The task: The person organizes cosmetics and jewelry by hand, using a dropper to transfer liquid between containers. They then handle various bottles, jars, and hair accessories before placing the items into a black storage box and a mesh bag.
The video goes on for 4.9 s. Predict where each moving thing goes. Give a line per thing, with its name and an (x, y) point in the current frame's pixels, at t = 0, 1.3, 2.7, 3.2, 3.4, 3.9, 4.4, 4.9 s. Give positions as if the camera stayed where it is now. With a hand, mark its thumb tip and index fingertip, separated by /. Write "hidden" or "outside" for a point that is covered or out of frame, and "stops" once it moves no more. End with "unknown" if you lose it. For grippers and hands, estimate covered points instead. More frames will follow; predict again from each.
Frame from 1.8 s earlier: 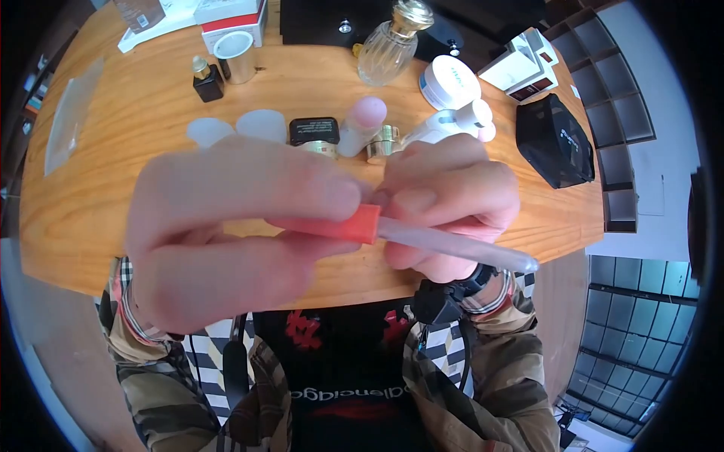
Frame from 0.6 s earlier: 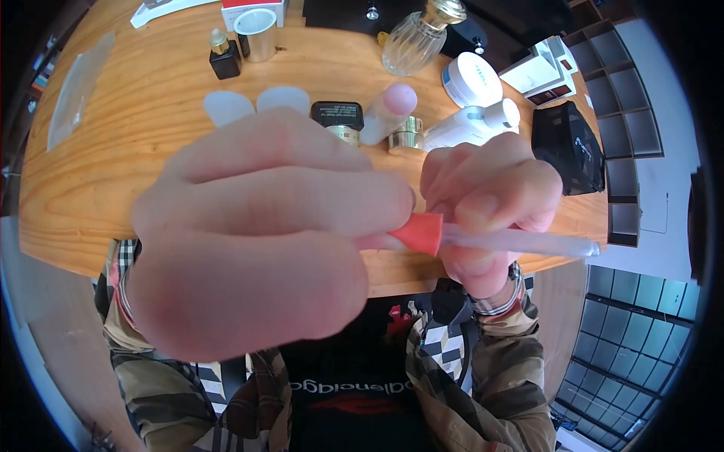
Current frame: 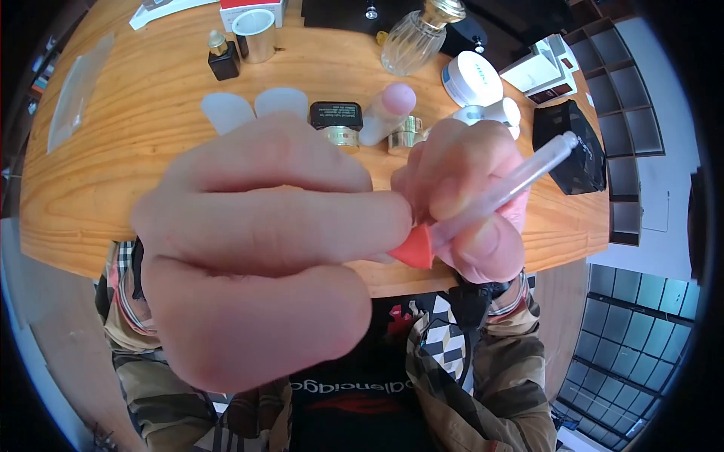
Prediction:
clear dropper with red rubber bulb: (438, 236) (434, 214) (414, 220) (423, 215) (418, 215) (414, 205) (440, 213) (435, 219)
left hand: (332, 284)/(286, 286) (388, 240)/(399, 188) (357, 268)/(361, 205) (372, 268)/(361, 228) (365, 275)/(343, 246) (367, 255)/(347, 222) (363, 224)/(387, 172) (367, 226)/(395, 190)
right hand: (473, 266)/(453, 195) (432, 254)/(446, 171) (523, 165)/(465, 143) (483, 204)/(428, 156) (458, 228)/(423, 163) (411, 249)/(434, 175) (435, 250)/(460, 197) (419, 269)/(449, 207)

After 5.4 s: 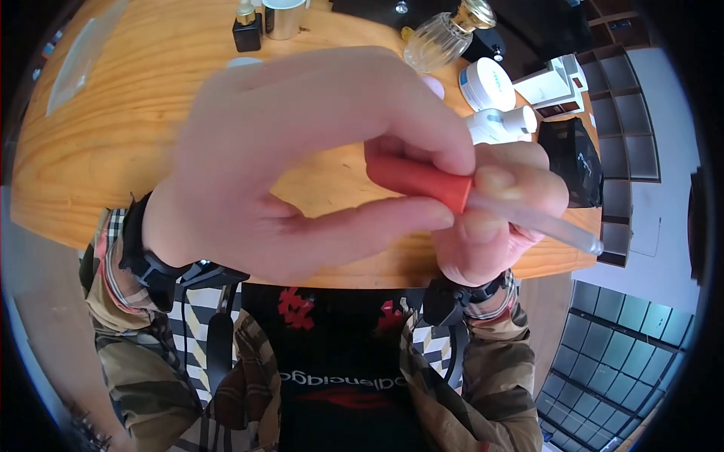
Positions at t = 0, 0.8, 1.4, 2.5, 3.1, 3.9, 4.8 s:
clear dropper with red rubber bulb: (472, 199) (470, 176) (483, 186) (472, 174) (330, 15) outside outside
left hand: (404, 205)/(449, 162) (403, 174)/(439, 140) (406, 184)/(433, 138) (373, 172)/(406, 131) outside outside outside
right hand: (435, 236)/(475, 179) (459, 210)/(487, 155) (477, 213)/(489, 159) (459, 215)/(465, 117) (328, 278)/(310, 256) (322, 279)/(317, 264) (311, 268)/(306, 260)

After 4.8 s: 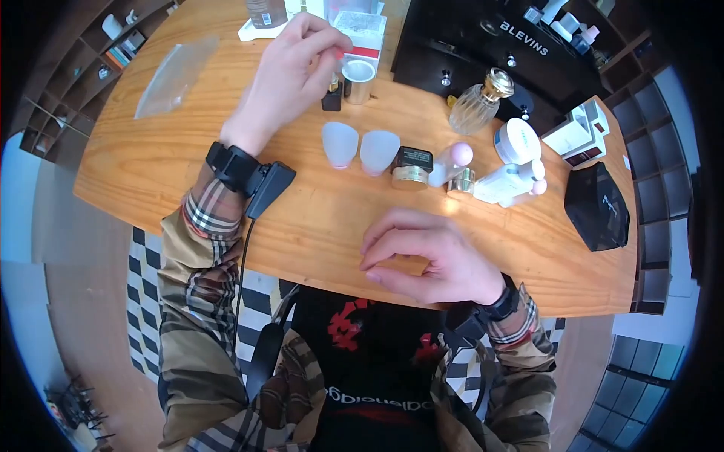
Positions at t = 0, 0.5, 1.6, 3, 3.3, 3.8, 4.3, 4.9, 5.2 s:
clear dropper with red rubber bulb: (340, 55) (365, 69) (355, 64) (348, 66) (353, 65) (353, 67) stops
left hand: (334, 50)/(347, 43) (368, 63)/(377, 56) (350, 56)/(351, 49) (343, 52)/(342, 40) (346, 53)/(348, 40) (346, 54)/(347, 45) (350, 59)/(352, 50) stops
right hand: (377, 276)/(376, 268) (374, 272)/(378, 265) (373, 275)/(373, 268) (393, 266)/(400, 261) stops

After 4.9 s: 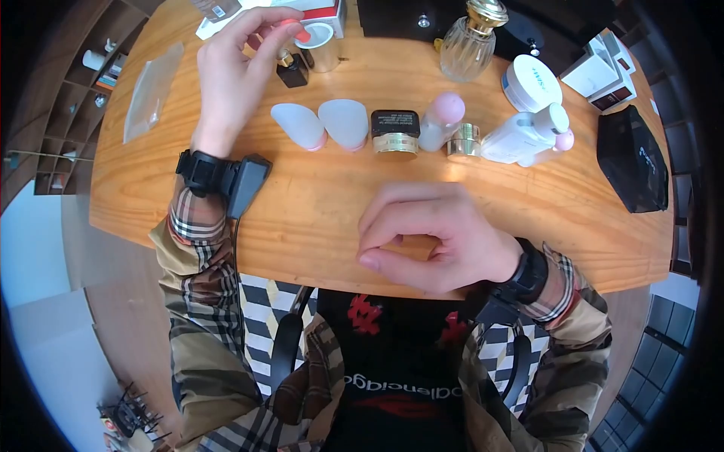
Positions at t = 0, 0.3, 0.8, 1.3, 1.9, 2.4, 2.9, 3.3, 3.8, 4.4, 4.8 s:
clear dropper with red rubber bulb: (305, 37) (306, 38) (302, 33) (275, 20) (307, 34) (304, 59) (299, 57) (293, 61) (289, 61) (280, 62) (283, 58)
left hand: (293, 26)/(293, 17) (293, 26)/(293, 16) (289, 22)/(288, 10) (243, 18)/(243, 7) (261, 40)/(266, 22) (257, 58)/(258, 37) (254, 62)/(257, 39) (244, 66)/(245, 46) (252, 68)/(247, 49) (242, 69)/(237, 53) (246, 67)/(242, 49)
right hand: (372, 258)/(379, 254) (373, 258)/(379, 254) (375, 259)/(379, 254) (379, 258)/(387, 250) (449, 258)/(445, 250) (471, 215)/(452, 209) (468, 217)/(450, 213) (484, 209)/(465, 207) (490, 221)/(468, 219) (480, 229)/(463, 226) (474, 225)/(459, 224)

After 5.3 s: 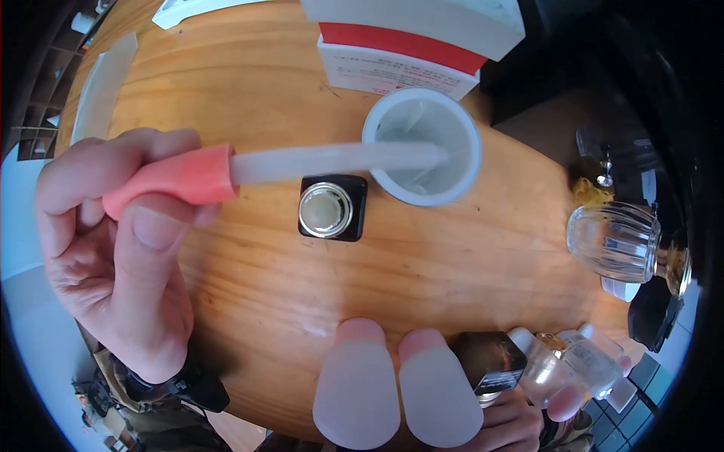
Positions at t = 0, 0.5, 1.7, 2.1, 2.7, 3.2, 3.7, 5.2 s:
clear dropper with red rubber bulb: (244, 168) (266, 148) (400, 164) (386, 160) (394, 174) (371, 142) (234, 104) (230, 142)
left hand: (134, 237)/(133, 139) (165, 179)/(144, 123) (344, 138)/outside (339, 135)/(276, 37) (345, 153)/(292, 58) (302, 143)/(257, 17) (116, 140)/(120, 37) (136, 198)/(104, 100)

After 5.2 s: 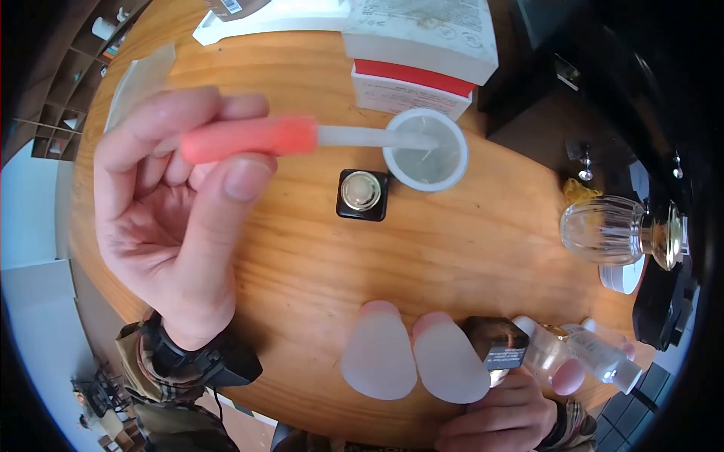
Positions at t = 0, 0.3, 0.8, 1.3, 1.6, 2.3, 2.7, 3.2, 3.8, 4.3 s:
clear dropper with red rubber bulb: (313, 136) (320, 135) (322, 147) (322, 142) (350, 155) (394, 98) (393, 105) (392, 113) (391, 123) (409, 131)
left hand: (223, 170)/(194, 84) (236, 161)/(205, 91) (242, 163)/(212, 111) (244, 158)/(210, 98) (261, 168)/(203, 101) (286, 79)/outside (312, 145)/(309, 90) (366, 165)/(365, 115) (276, 100)/(281, 53) (292, 139)/(290, 126)
right hand: (447, 448)/(450, 444) (445, 448)/(447, 442) (445, 447)/(446, 441) (445, 447)/(445, 441) (444, 447)/(444, 441) (445, 450)/(445, 441) (432, 420)/(437, 390) (482, 309)/(543, 310) (494, 299)/(561, 318) (473, 296)/(537, 292)

